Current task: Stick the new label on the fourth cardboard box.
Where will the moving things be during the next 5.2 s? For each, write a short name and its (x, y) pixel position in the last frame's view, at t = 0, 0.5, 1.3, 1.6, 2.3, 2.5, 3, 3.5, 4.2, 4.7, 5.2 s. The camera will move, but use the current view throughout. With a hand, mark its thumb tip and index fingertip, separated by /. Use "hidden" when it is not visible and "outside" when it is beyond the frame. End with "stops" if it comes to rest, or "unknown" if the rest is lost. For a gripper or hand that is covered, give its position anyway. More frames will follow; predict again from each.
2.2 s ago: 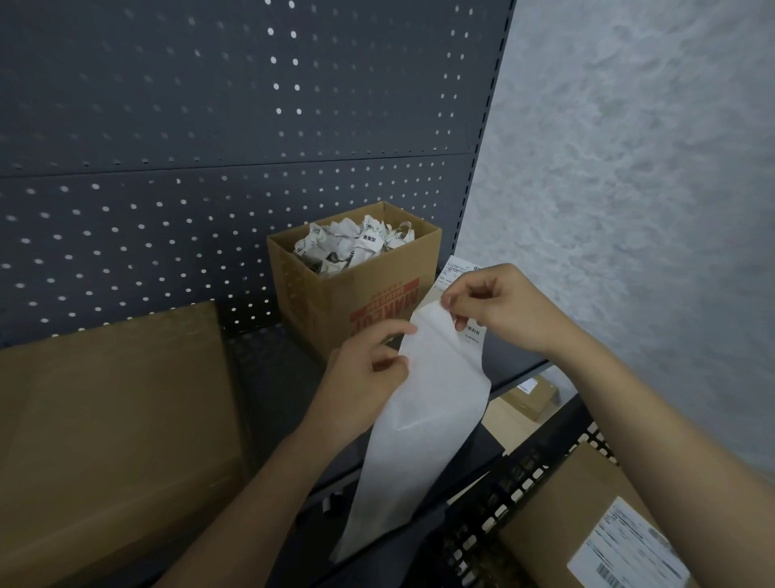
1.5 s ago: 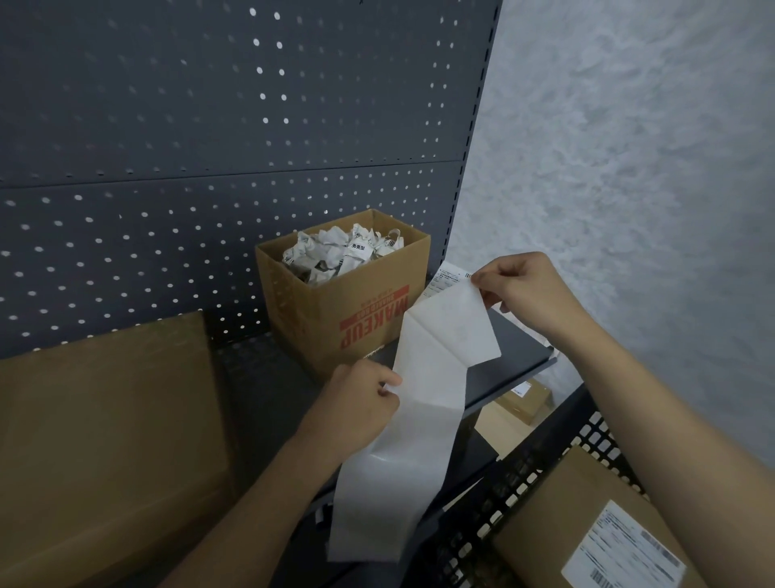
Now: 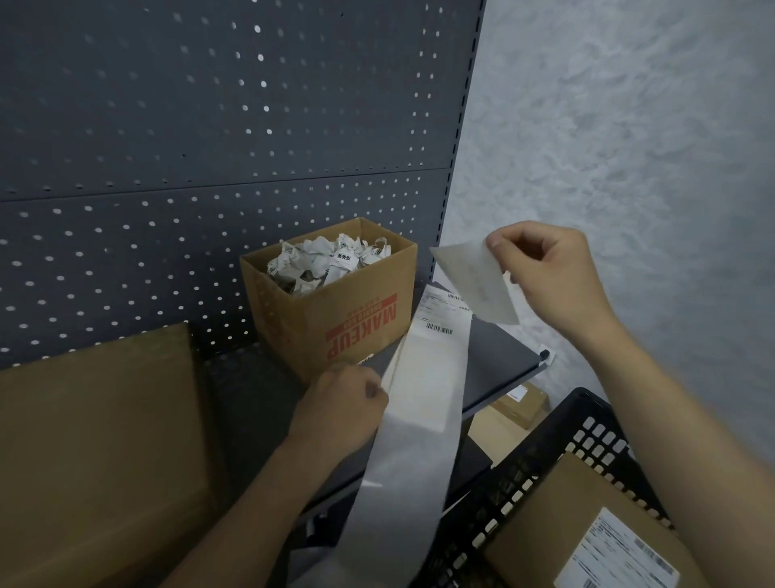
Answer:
white shipping label: (478, 280) (342, 319) outside outside (24, 404) (26, 409) (23, 424) (25, 423) (24, 440) (39, 434) (39, 434)
long white label backing strip: (419, 424) (408, 382) stops
left hand: (378, 387)/(367, 407) (327, 315)/(353, 335) outside outside outside outside outside outside outside (8, 454)/(11, 402) (43, 423)/(28, 371)
right hand: (493, 240)/(481, 248) (347, 346)/(340, 349) (80, 387)/(81, 396) (55, 367)/(37, 383) (102, 372)/(87, 388) (104, 384)/(91, 398) (99, 396)/(91, 413) (99, 393)/(91, 408) (115, 385)/(103, 400) (60, 445)/(74, 395) (89, 383)/(120, 339)

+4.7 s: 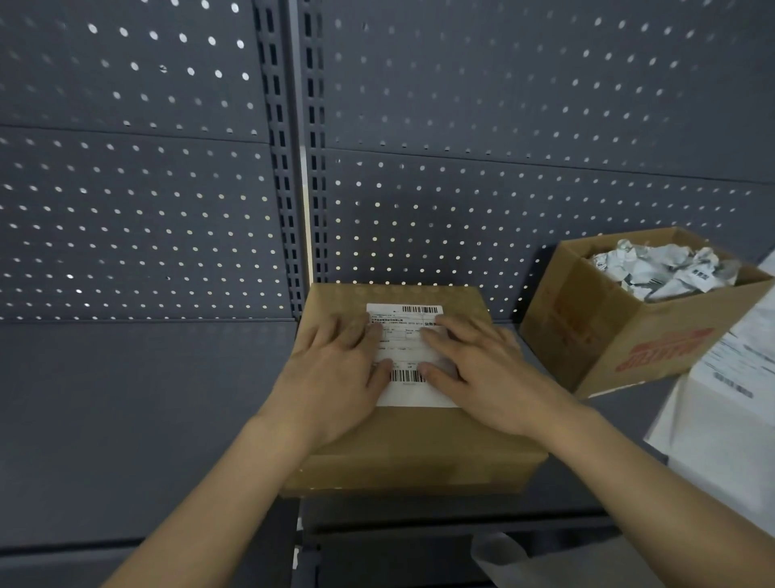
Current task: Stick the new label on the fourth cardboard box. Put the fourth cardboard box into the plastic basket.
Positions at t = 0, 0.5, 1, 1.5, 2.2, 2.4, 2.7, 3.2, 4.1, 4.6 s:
white shipping label: (408, 353) (408, 353) (408, 353) (408, 353) (408, 353) (408, 353) (408, 353) (409, 347) (518, 480) outside
flat brown cardboard box: (409, 388) (409, 388) (409, 388) (409, 388) (409, 388) (409, 388) (409, 388) (401, 380) (487, 497) outside
left hand: (391, 354)/(382, 313) (397, 337)/(381, 292) (391, 325)/(384, 286) (388, 325)/(384, 297) (393, 351)/(378, 307) (393, 360)/(381, 314) (396, 358)/(381, 308) (332, 338)/(330, 339) (410, 408)/(412, 379) outside
right hand: (421, 362)/(417, 323) (420, 316)/(431, 285) (404, 329)/(396, 297) (416, 319)/(408, 288) (409, 350)/(406, 320) (412, 367)/(400, 331) (416, 356)/(409, 320) (494, 338)/(471, 348) (676, 541)/(624, 520) outside

